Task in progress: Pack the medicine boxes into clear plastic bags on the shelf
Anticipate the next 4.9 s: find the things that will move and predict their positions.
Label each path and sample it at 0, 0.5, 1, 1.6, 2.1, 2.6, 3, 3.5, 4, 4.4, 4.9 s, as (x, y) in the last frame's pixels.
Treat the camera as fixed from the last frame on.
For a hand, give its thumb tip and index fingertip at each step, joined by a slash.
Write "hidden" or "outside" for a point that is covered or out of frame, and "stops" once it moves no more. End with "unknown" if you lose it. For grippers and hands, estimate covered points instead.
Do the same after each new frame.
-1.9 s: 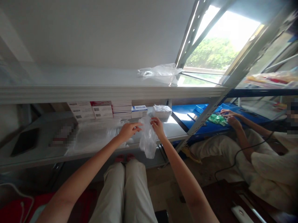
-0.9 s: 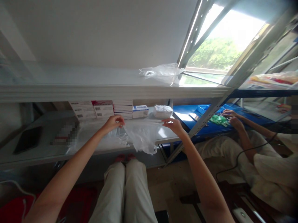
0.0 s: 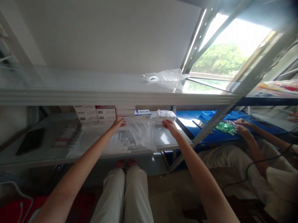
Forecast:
clear plastic bag: (142, 133) (141, 132) (142, 132) (149, 139) (146, 140) (146, 144) (142, 144) (111, 139) (98, 143) stops
left hand: (126, 118)/(124, 117) (137, 139)/(132, 132) (134, 138)/(133, 138) (129, 148)/(129, 148) (131, 148)/(130, 149) (131, 149)/(129, 151) (129, 150)/(125, 153) (93, 148)/(93, 152) (68, 150)/(71, 150) (70, 149)/(70, 147) (72, 150)/(75, 147)
right hand: (163, 121)/(163, 122) (157, 131)/(162, 123) (157, 135)/(155, 136) (173, 148)/(170, 146) (149, 128)/(147, 123) (133, 127)/(134, 127) (132, 123)/(134, 123) (100, 116)/(102, 117) (83, 121)/(89, 123) (85, 122)/(88, 123) (82, 126)/(85, 128)

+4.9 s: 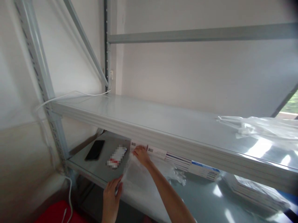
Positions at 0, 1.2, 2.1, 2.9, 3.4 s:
clear plastic bag: (145, 186) (150, 189) (150, 187) (152, 190) (154, 189)
left hand: (122, 184)/(123, 178) (140, 181)/(145, 169) (136, 172)/(132, 163) (130, 169)/(129, 163) (157, 218)/(167, 203)
right hand: (132, 152)/(133, 155) (145, 161)/(144, 151) (162, 171)/(160, 164) (150, 165)/(151, 162) (219, 193)/(213, 183)

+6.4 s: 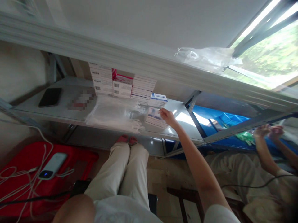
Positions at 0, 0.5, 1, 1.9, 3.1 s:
clear plastic bag: (157, 115) (158, 115) (163, 114) (174, 111) (168, 117)
stack of blue and white medicine boxes: (156, 118) (157, 118) (164, 119) stops

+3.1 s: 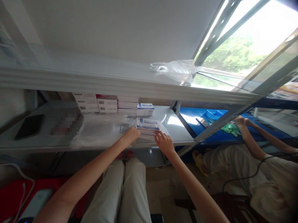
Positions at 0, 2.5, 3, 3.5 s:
stack of blue and white medicine boxes: (148, 128) (148, 124) (148, 125) (150, 123)
left hand: (137, 133)/(138, 136) (143, 129)/(141, 115) (140, 135)/(140, 120) (140, 131)/(141, 116)
right hand: (156, 136)/(154, 133) (155, 127)/(161, 114) (153, 135)/(153, 121) (154, 132)/(156, 118)

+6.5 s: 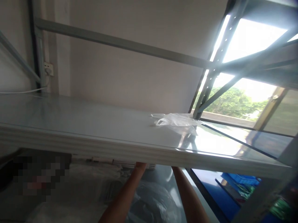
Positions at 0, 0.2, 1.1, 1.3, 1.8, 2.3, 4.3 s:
clear plastic bag: (154, 201) (154, 201) (154, 201) (154, 201) (147, 202) (140, 200) (155, 199)

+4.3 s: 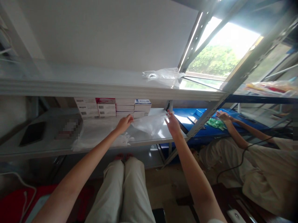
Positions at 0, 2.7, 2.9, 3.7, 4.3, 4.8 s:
left hand: (132, 121)/(134, 120) (143, 125)/(143, 126) (139, 126)/(139, 128) (145, 132)/(144, 131) (141, 127)/(140, 127) (145, 137)/(145, 127)

